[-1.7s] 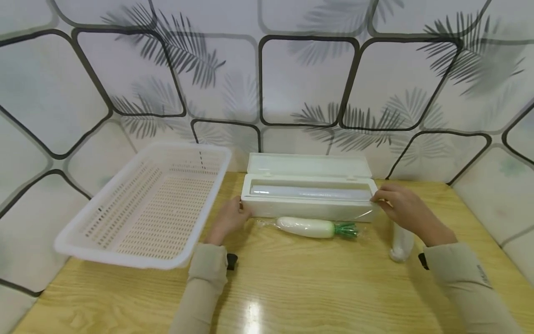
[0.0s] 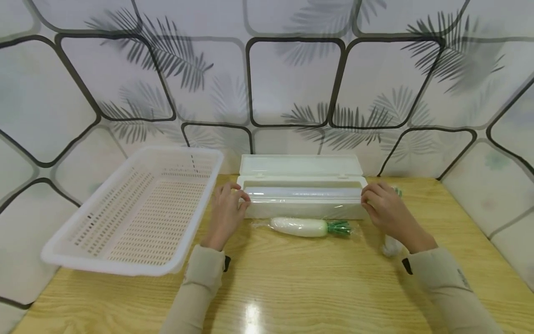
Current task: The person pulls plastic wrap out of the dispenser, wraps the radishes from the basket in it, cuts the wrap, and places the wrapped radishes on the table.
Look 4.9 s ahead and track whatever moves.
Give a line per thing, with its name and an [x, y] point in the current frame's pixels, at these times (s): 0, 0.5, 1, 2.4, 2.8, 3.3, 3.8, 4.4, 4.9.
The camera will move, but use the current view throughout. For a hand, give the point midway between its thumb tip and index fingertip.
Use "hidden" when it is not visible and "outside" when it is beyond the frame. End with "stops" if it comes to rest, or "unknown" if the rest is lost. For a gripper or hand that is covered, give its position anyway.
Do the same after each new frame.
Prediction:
clear plastic wrap sheet: [305, 211] [304, 212] [304, 211] [306, 211] [307, 213] [308, 223] [308, 232] stops
left hand: [249, 203] [251, 200] [254, 202] [252, 200] [253, 206] [249, 224] [250, 238] [254, 234] [271, 224]
right hand: [361, 204] [358, 210] [355, 207] [362, 202] [364, 207] [369, 222] [368, 240] [363, 236] [342, 228]

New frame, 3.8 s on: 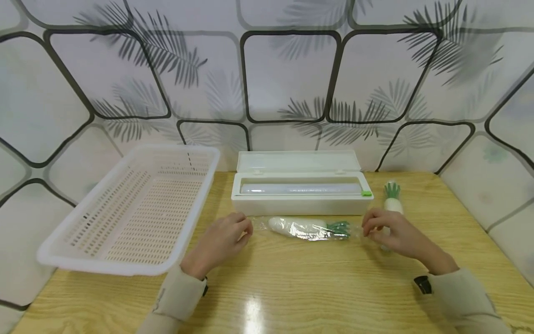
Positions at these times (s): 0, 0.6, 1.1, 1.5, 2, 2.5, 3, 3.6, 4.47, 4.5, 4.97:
white radish with green top: [307, 228] [307, 228] [308, 225] [308, 226] [309, 223] [311, 221] [314, 220] [315, 215] [360, 211] [362, 211] [400, 209]
clear plastic wrap sheet: [306, 228] [306, 224] [308, 225] [309, 226] [309, 223] [311, 221] [314, 220] [315, 215] [360, 211] [362, 211] [400, 209]
left hand: [248, 236] [252, 232] [269, 221] [272, 223] [273, 220] [273, 219] [276, 215] [282, 213] [333, 227] [335, 226] [382, 240]
right hand: [366, 236] [361, 231] [340, 224] [339, 228] [343, 222] [349, 218] [355, 217] [353, 215] [394, 193] [396, 192] [424, 180]

